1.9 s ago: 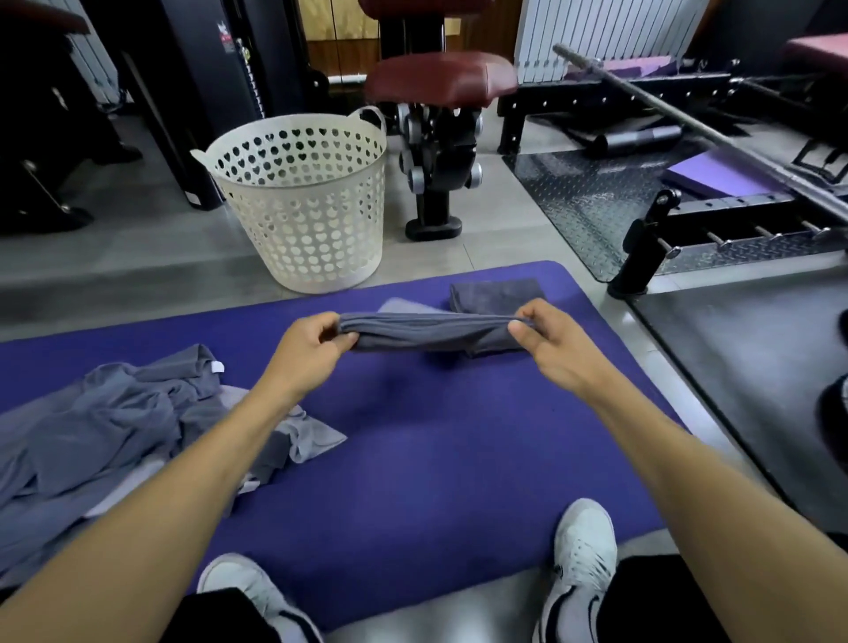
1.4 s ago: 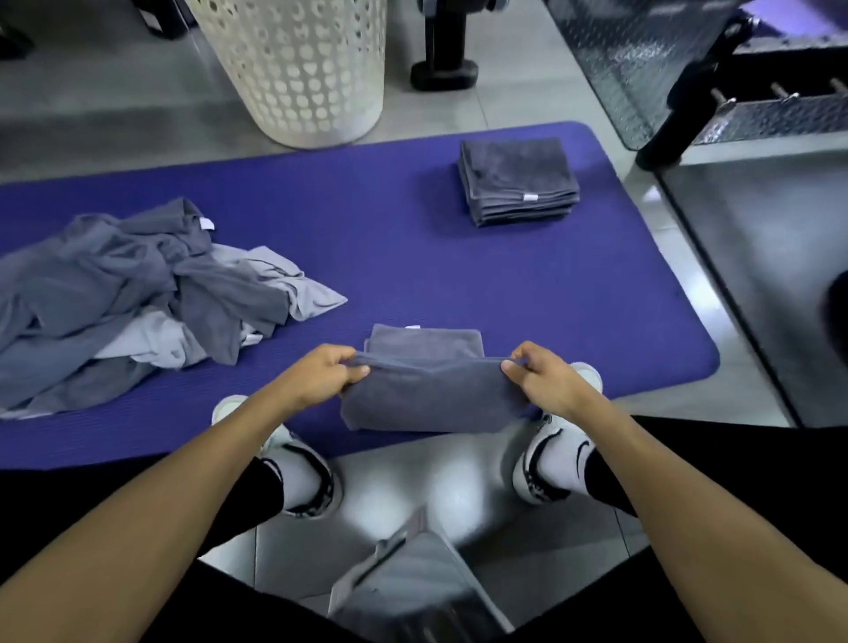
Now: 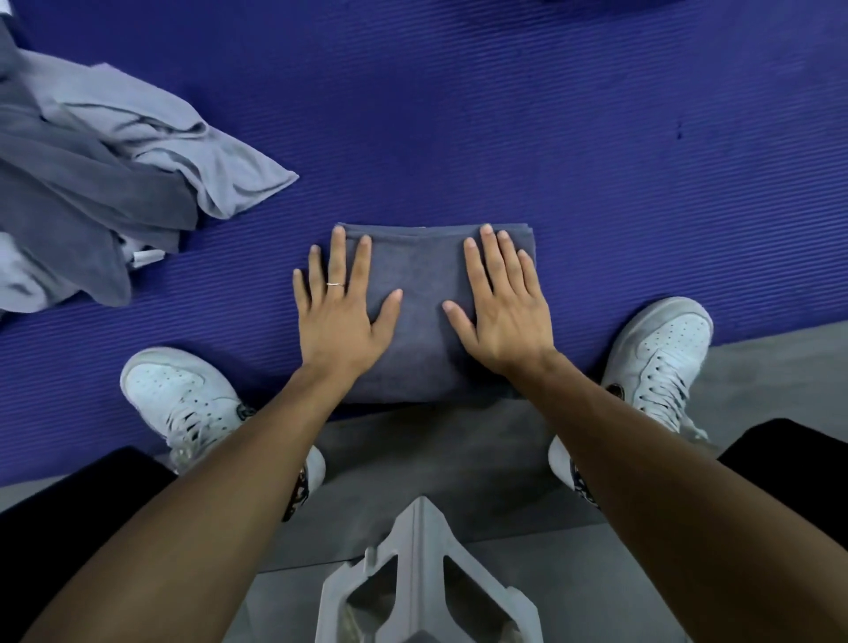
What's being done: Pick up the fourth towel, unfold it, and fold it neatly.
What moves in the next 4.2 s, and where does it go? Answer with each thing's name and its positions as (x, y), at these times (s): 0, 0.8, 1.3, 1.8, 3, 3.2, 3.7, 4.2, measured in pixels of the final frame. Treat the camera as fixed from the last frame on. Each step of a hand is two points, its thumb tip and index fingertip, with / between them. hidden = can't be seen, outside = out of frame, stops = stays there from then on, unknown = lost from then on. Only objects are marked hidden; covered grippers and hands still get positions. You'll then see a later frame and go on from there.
dark gray towel with white tag: (427, 313) (431, 300) (403, 301) (478, 329) outside outside outside outside
left hand: (393, 294)/(360, 244) (364, 357)/(353, 355) (350, 347)/(302, 316) (335, 476)/(312, 427) outside outside outside outside
right hand: (449, 302)/(474, 246) (471, 365)/(480, 326) (462, 398)/(468, 360) (578, 419)/(581, 365) outside outside outside outside

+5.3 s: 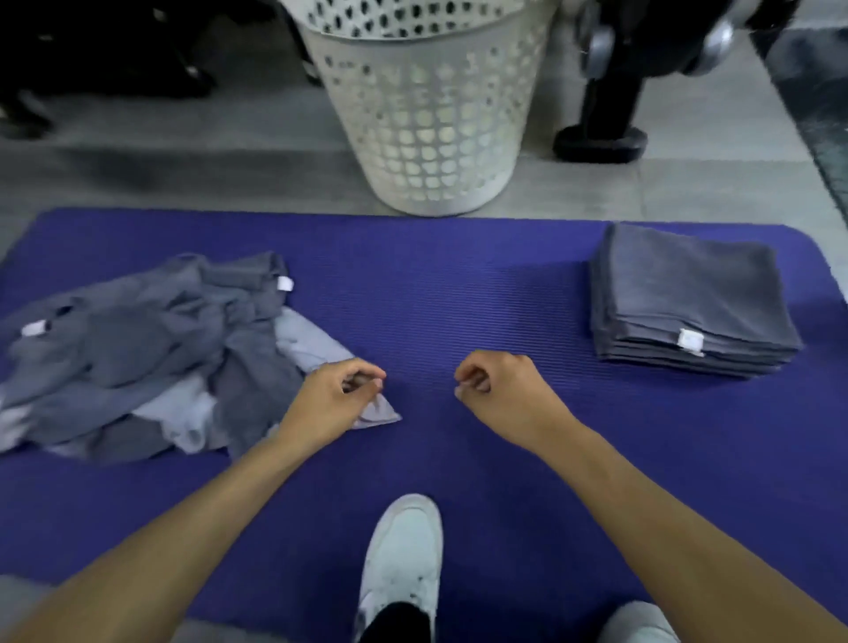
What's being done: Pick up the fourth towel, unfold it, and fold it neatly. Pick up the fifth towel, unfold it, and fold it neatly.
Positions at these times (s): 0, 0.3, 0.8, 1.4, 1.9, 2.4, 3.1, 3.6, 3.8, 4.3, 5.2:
dark gray towel with CHARS logo: (252, 378) (252, 378) (237, 360) (71, 409) outside (466, 540) (424, 540) (420, 553) (442, 539) outside outside
left hand: (379, 385)/(387, 381) (264, 399)/(270, 387) (274, 370)/(279, 368) outside unknown
right hand: (458, 386)/(455, 380) (341, 374)/(338, 374) (343, 382)/(337, 381) (179, 348)/(214, 291) (195, 169)/(150, 218) unknown

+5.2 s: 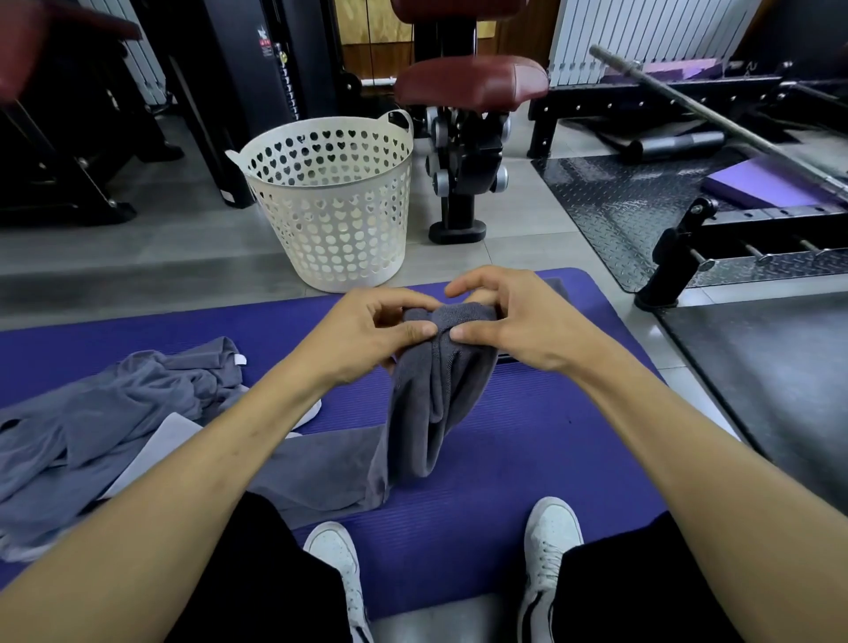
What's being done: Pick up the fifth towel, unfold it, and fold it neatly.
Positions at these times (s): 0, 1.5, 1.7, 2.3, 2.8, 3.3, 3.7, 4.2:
dark gray towel with CHARS logo: (413, 424) (394, 423) (385, 417) (110, 195) outside (382, 76) outside outside
left hand: (434, 325)/(451, 309) (346, 337)/(335, 316) (328, 324)/(319, 335) outside unknown
right hand: (450, 331)/(444, 296) (492, 302)/(495, 312) (509, 281)/(507, 286) unknown

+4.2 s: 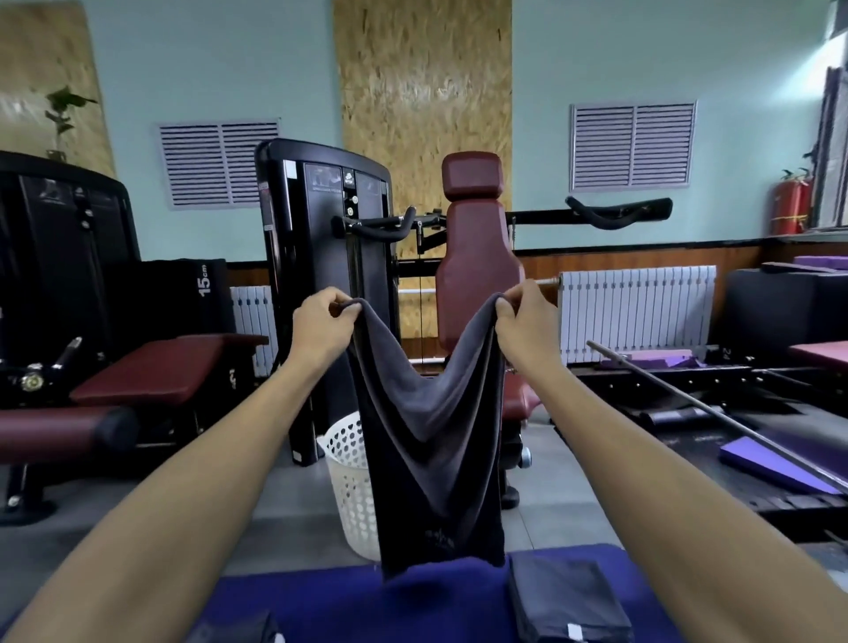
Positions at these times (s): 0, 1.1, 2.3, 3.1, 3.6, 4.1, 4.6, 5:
dark gray towel with CHARS logo: (433, 444) outside outside outside outside outside outside outside
left hand: (355, 304)/(355, 309) outside outside outside outside outside outside outside
right hand: (504, 298)/(503, 301) outside outside outside outside outside outside outside

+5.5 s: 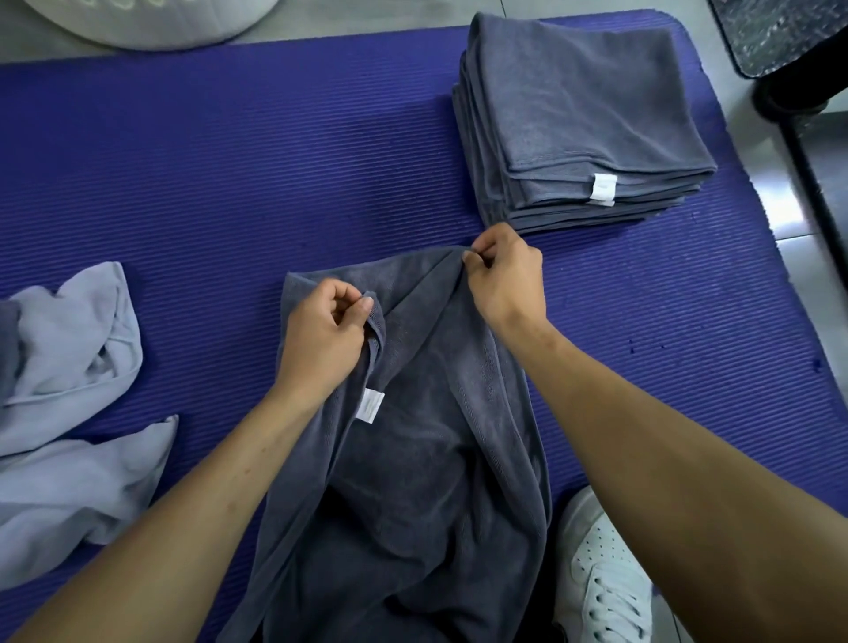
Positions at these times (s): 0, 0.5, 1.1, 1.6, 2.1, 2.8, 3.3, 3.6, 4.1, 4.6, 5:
dark gray towel with CHARS logo: (411, 451) (397, 468) (337, 514) hidden (281, 511) outside (331, 619) (331, 619) (354, 515) (356, 521) (340, 510)
left hand: (368, 293)/(364, 302) (346, 323)/(353, 334) unknown
right hand: (470, 248)/(474, 252) (468, 271)/(466, 264) unknown

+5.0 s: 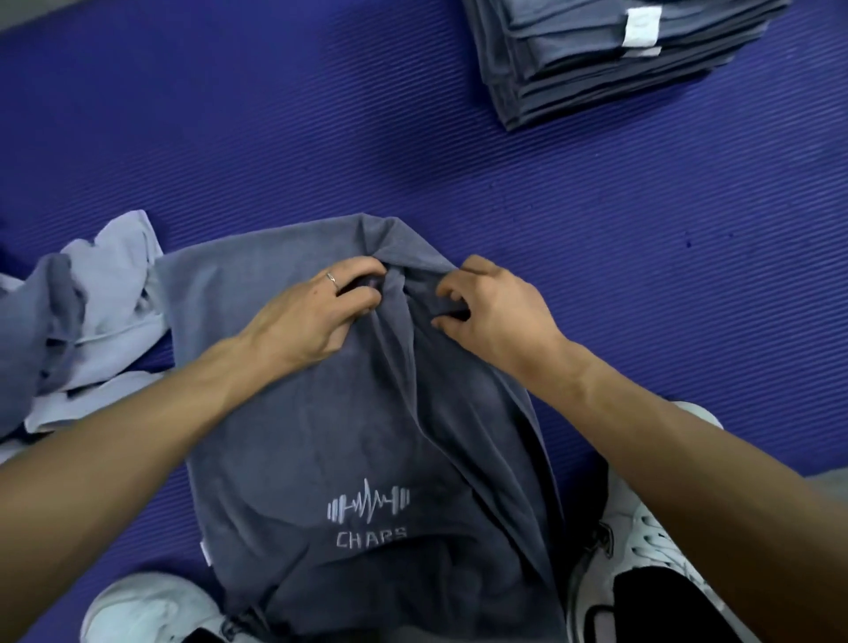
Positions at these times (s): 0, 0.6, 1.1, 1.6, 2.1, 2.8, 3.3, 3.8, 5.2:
dark gray towel with CHARS logo: (364, 424) (372, 415) (388, 392) (391, 395) (371, 480) (366, 456) (373, 480) (370, 497) (340, 426)
left hand: (358, 306)/(370, 302) (435, 260)/(446, 244) (436, 237)/(445, 217) (433, 251)/(431, 212) (452, 267)/(437, 226) outside outside outside outside
right hand: (436, 313)/(441, 292) (504, 281)/(504, 251) (544, 202)/(549, 222) (530, 194)/(540, 211) (553, 320)/(567, 322) (573, 629)/outside outside outside (399, 632)/(383, 612)

